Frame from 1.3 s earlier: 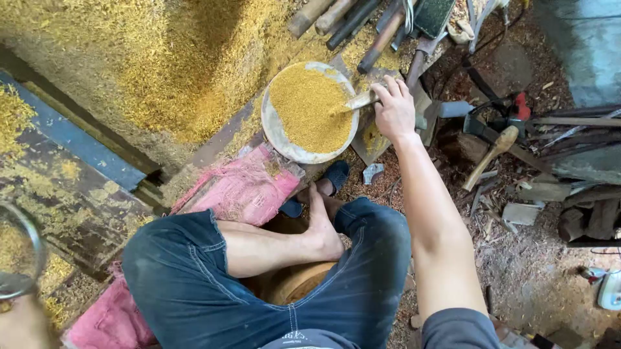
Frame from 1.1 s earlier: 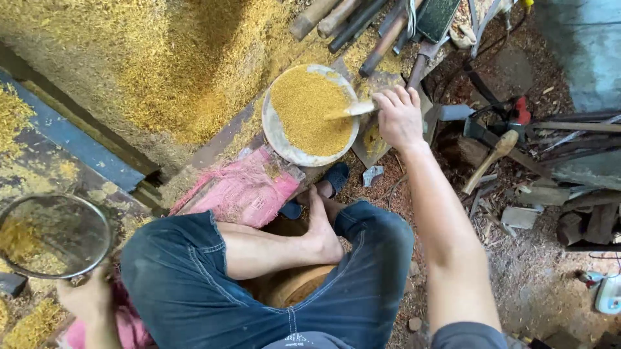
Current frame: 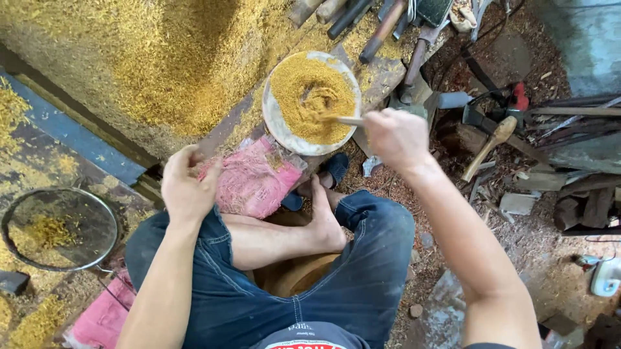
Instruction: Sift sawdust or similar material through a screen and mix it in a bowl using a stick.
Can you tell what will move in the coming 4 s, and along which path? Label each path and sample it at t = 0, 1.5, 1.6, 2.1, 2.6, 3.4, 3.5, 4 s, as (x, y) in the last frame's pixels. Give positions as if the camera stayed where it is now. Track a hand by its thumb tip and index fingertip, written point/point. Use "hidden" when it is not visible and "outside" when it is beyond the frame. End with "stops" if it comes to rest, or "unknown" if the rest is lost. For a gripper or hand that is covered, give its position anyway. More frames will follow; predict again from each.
wooden stirring stick: (347, 120) (349, 108) (353, 82) (370, 113) (365, 112) (349, 92) (339, 110) (349, 121)
left hand: (224, 163)/(201, 145) (253, 133)/(250, 128) (256, 127)/(253, 122) (283, 116)/(273, 111) (274, 120)/(268, 113) (246, 101)/(249, 101) (228, 91)/(236, 99) (244, 94)/(254, 96)
right hand: (368, 113)/(371, 121) (370, 111)/(368, 108) (372, 91)/(375, 91) (387, 121)/(387, 116) (386, 118)/(386, 112) (370, 102)/(370, 101) (362, 112)/(361, 109) (369, 118)/(369, 116)

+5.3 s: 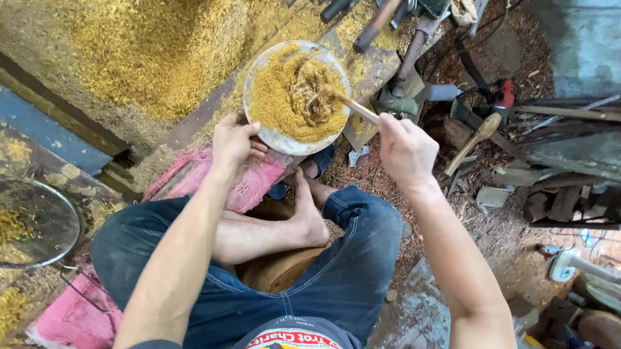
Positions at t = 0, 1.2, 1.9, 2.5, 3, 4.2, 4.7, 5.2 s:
white bowl of sawdust mixture: (297, 98) (297, 100) (298, 98) (298, 98) (298, 98) (298, 98) (298, 102) (305, 112)
wooden stirring stick: (359, 109) (323, 125) (331, 107) (323, 121) (333, 132) (337, 131) (333, 135) (340, 134)
left hand: (257, 125)/(254, 117) (251, 130)/(237, 118) (227, 131)/(209, 116) (240, 130)/(227, 117) (233, 125)/(221, 112) (230, 124)/(223, 115) (251, 66)/(255, 80) (257, 78)/(253, 77)
right hand: (376, 126)/(376, 125) (343, 136)/(342, 129) (348, 123)/(345, 114) (350, 125)/(349, 123) (357, 127)/(356, 128) (359, 127)/(359, 132) (348, 141)/(348, 139) (358, 136)/(357, 135)

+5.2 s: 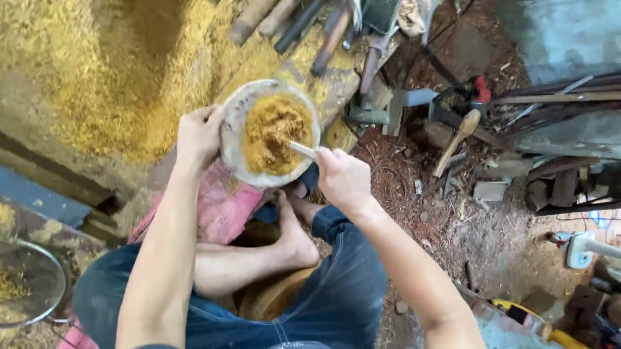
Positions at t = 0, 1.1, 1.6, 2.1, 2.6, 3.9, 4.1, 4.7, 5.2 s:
white bowl of sawdust mixture: (270, 133) (262, 130) (266, 131) (263, 129) (265, 128) (255, 132) stops
wooden stirring stick: (304, 150) (297, 152) (316, 135) (314, 94) (333, 133) (301, 162) (285, 187) (299, 167) (301, 187)
left hand: (221, 107)/(218, 107) (206, 127)/(214, 131) (221, 121)/(225, 123) (216, 121)/(221, 126) (217, 121)/(217, 127) (208, 124)/(206, 124) (207, 127)/(207, 126) stops
right hand: (321, 150)/(320, 149) (322, 144)/(320, 147) (330, 139)/(327, 139) (336, 91)/(334, 89) (353, 137)/(355, 139) (316, 176)/(317, 170) (307, 192)/(307, 185) (309, 183)/(309, 176) (322, 188)/(321, 181)

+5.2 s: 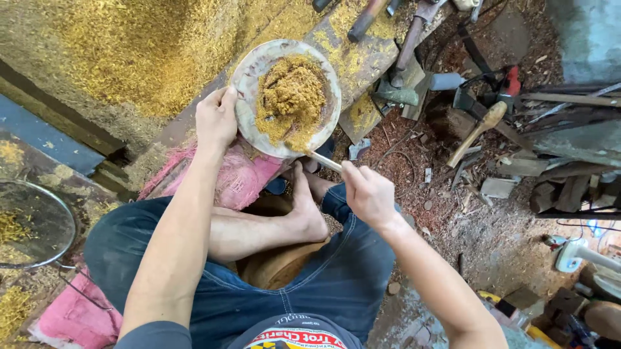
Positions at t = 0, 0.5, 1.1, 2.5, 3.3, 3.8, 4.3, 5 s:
wooden stirring stick: (325, 162) (320, 131) (328, 146) (327, 135) (340, 95) (314, 123) (314, 135) (311, 101)
left hand: (232, 89)/(231, 89) (197, 76)/(209, 87) (158, 85)/(177, 86) (190, 83)/(193, 81) (219, 97)/(222, 91) (223, 97)/(234, 93) stops
right hand: (347, 165)/(347, 158) (335, 149)/(336, 144) (337, 163)/(337, 158) (342, 140)/(343, 139) (354, 114)/(356, 107) (333, 131)/(335, 132) (341, 136)/(341, 139) (336, 110)/(338, 108)

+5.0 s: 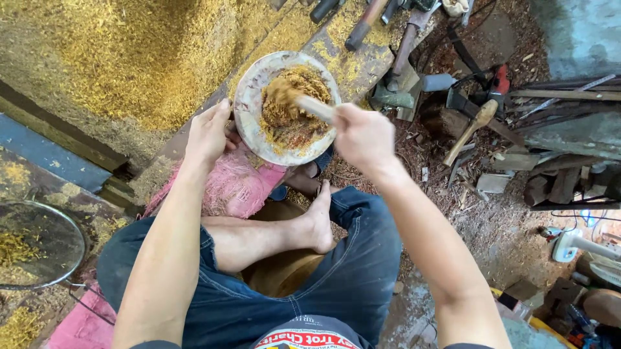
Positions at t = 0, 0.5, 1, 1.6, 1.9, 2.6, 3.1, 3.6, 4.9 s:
white bowl of sawdust mixture: (288, 108) (288, 108) (287, 109) (288, 108) (286, 107) (287, 108) (288, 111) (289, 108) (302, 98)
wooden stirring stick: (314, 108) (354, 95) (330, 88) (312, 119) (344, 109) (326, 144) (345, 143) (352, 129) (340, 86)
left hand: (226, 102)/(237, 105) (229, 106)/(231, 99) (237, 110)/(242, 102) (239, 109)/(242, 101) (238, 109)/(242, 100) (238, 110)/(241, 101) (239, 112)/(242, 103) (238, 110)/(239, 101) (262, 120)/(266, 128)
right hand: (339, 116)/(340, 113) (373, 102)/(379, 112) (355, 102)/(351, 96) (337, 126)/(336, 126) (357, 120)/(357, 119) (345, 146)/(346, 148) (360, 144)/(360, 144) (370, 134)/(371, 136) (362, 108)/(361, 101)

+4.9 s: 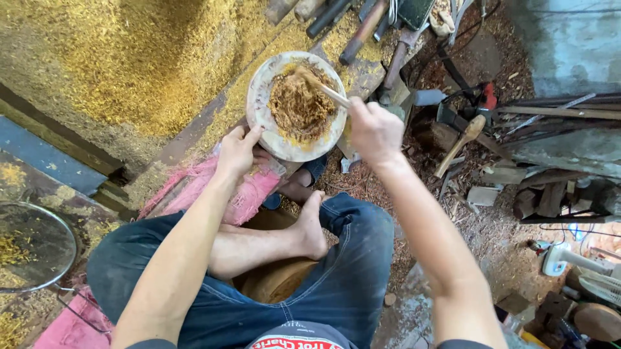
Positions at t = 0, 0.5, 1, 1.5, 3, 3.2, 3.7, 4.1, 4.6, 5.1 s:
white bowl of sawdust mixture: (297, 107) (298, 105) (299, 105) (300, 106) (314, 139) (346, 197) (389, 265) (354, 268) (301, 238) (292, 124)
wooden stirring stick: (334, 95) (343, 106) (339, 128) (321, 138) (386, 160) (454, 209) (454, 342) outside (352, 299) (340, 152)
left hand: (258, 127)/(262, 135) (260, 126)/(264, 133) (260, 125)/(264, 130) (261, 126)/(265, 132) (278, 171)/(280, 147) (293, 235)/(298, 188) (344, 287)/(349, 255) (302, 293)/(307, 247) (247, 268)/(252, 215) (251, 135)/(254, 104)
right hand: (355, 117)/(353, 109) (360, 124)/(360, 118) (356, 138)/(357, 132) (346, 144)/(344, 139) (408, 172)/(409, 166) (481, 227)/(482, 215) outside/(483, 348) outside (406, 315)/(394, 302) (366, 159)/(363, 151)

